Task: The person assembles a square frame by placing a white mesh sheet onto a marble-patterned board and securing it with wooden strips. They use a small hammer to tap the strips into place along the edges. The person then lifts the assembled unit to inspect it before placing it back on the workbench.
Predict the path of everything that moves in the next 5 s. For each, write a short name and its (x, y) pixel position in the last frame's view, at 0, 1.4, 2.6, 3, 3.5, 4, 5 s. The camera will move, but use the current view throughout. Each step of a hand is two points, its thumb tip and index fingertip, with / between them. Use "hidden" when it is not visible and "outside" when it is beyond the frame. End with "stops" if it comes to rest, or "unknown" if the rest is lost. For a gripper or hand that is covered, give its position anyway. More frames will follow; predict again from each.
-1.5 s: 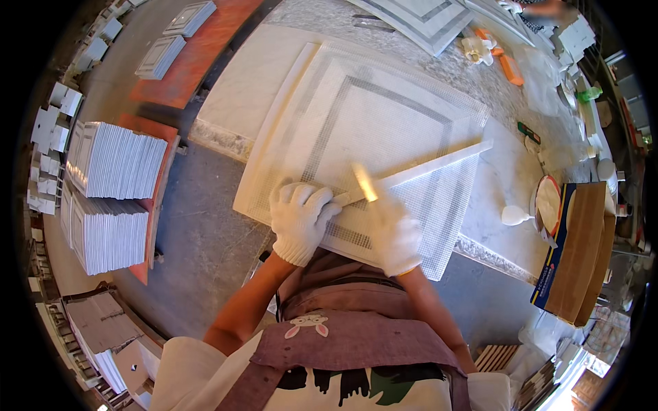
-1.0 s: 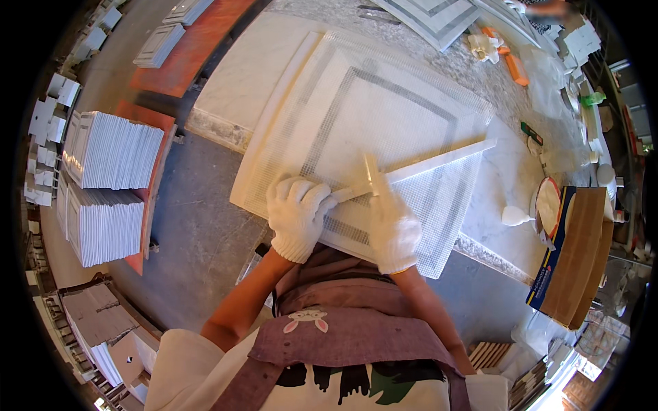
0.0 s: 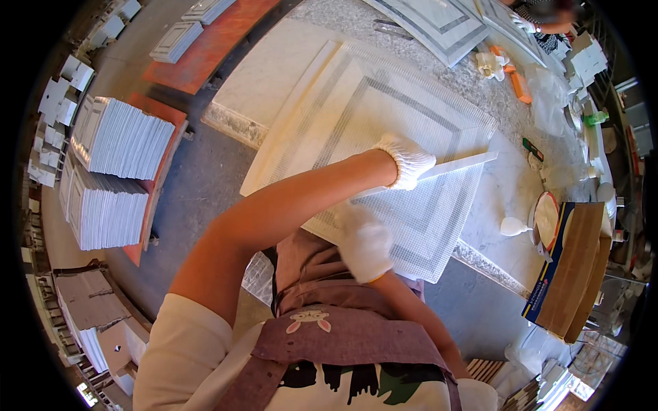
flat metal scraper blade: hidden (382, 178) (356, 184) (382, 181) (398, 176) (389, 178) (398, 191)
left hand: (405, 179)/(409, 170) (341, 206)/(342, 192) (337, 204)/(336, 194) (338, 206)/(335, 196) (339, 203)/(331, 198) (337, 203)/(332, 197) (427, 181)/(424, 166)
right hand: (342, 220)/(340, 205) (388, 199)/(391, 178) (362, 211)/(368, 183) (383, 203)/(391, 179) (398, 199)/(406, 175) (389, 203)/(396, 179) (400, 202)/(400, 186)

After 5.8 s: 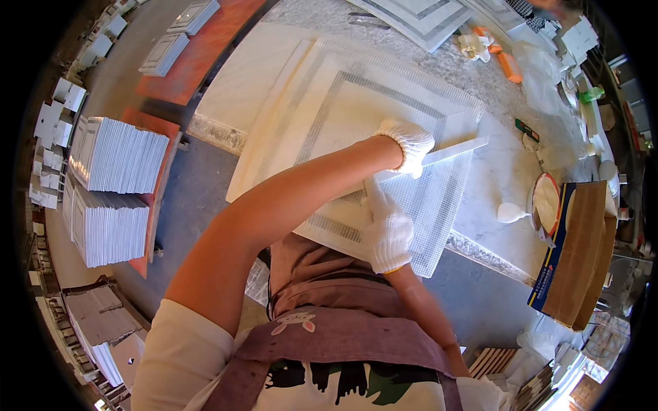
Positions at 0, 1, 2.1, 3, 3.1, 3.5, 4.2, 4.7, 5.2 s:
flat metal scraper blade: (366, 186) hidden (339, 195) (327, 203) (326, 206) (320, 222) (478, 150) (465, 126) (460, 121)
left hand: (411, 172)/(404, 163) (414, 170)/(405, 161) (414, 170)/(404, 161) (413, 170)/(405, 160) (413, 171)/(404, 160) (414, 174)/(409, 157) (380, 168)/(386, 150) stops
right hand: (367, 203)/(366, 180) (365, 194)/(363, 177) (345, 205)/(346, 189) (347, 216)/(338, 195) (347, 217)/(336, 195) (350, 234)/(339, 210) (492, 167)/(485, 165) (477, 141)/(474, 133) (467, 137)/(466, 127)

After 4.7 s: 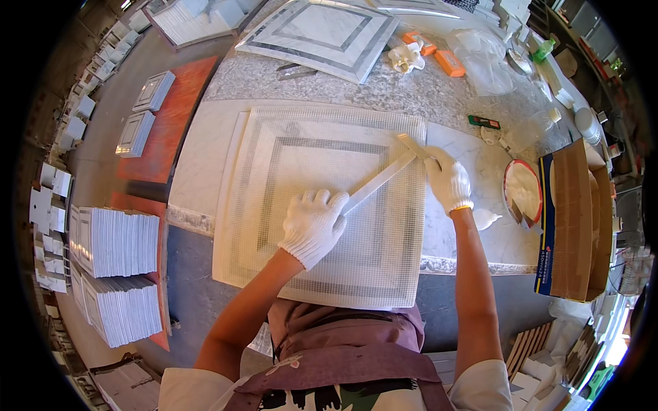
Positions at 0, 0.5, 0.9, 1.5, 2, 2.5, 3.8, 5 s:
long white marble strip: (355, 200) (353, 202) (352, 203) (355, 201) (356, 201) (357, 200) (355, 201) (334, 219)
flat metal scraper blade: (414, 147) (409, 142) (409, 146) (414, 146) (416, 145) (416, 143) (386, 166) (328, 217)
left hand: (341, 218)/(343, 200) (340, 219)/(343, 200) (337, 219)/(340, 203) (342, 218)/(345, 198) (344, 217)/(346, 198) (343, 218)/(345, 199) (345, 217)/(346, 198) (280, 271)/(271, 255)
right hand: (430, 159)/(426, 150) (421, 156)/(418, 146) (422, 161)/(418, 148) (426, 161)/(424, 149) (428, 163)/(426, 151) (429, 157)/(426, 144) (396, 185)/(394, 178) (346, 232)/(342, 215)

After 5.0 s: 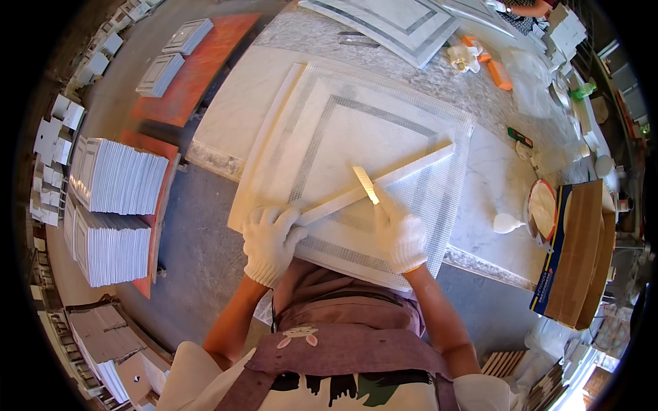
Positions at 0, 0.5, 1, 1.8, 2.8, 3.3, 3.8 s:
long white marble strip: (370, 189) (371, 188) (378, 185) (387, 181) (391, 182) (388, 183) (393, 172)
flat metal scraper blade: (366, 185) (354, 185) (378, 170) hidden (359, 212) (364, 208) (368, 203)
left hand: (302, 232)/(297, 213) (306, 231)/(300, 218) (335, 232)/(329, 222) (431, 148)/(423, 142) (413, 147)/(416, 149) (420, 145)/(419, 141) (423, 160)/(416, 141)
right hand: (381, 204)/(380, 186) (374, 202)/(374, 187) (388, 187)/(391, 173) (410, 176)/(409, 166) (369, 221)/(362, 203) (377, 213)/(372, 192) (375, 215)/(367, 195)

